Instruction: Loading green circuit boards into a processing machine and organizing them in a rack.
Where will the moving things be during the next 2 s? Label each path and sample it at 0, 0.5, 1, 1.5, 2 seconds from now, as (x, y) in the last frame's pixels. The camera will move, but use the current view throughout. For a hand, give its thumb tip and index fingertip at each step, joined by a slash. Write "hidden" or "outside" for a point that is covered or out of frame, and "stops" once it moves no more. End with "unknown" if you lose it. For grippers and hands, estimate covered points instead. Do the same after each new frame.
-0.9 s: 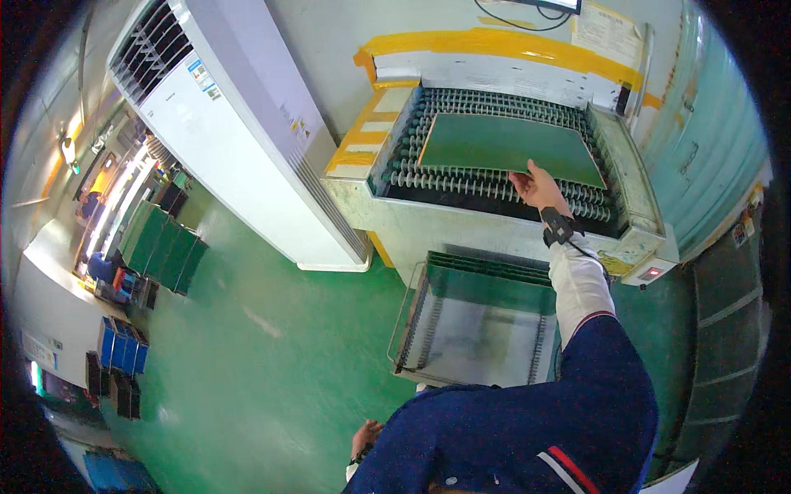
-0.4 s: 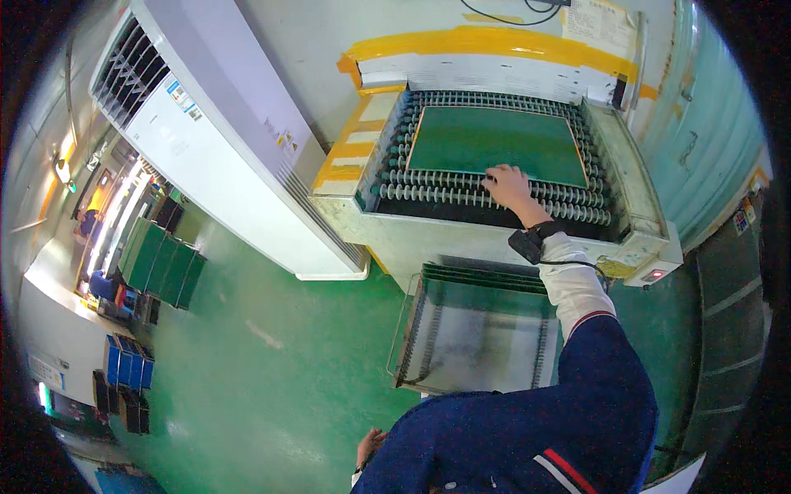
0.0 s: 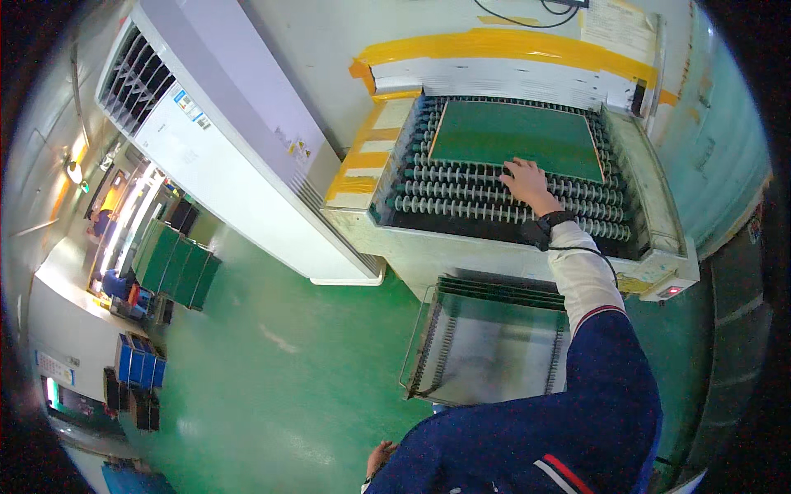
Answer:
right hand: (504, 178)/(509, 164) (508, 170)/(513, 156) (503, 256)/(499, 253) (514, 312)/(516, 300) (516, 314)/(521, 307)

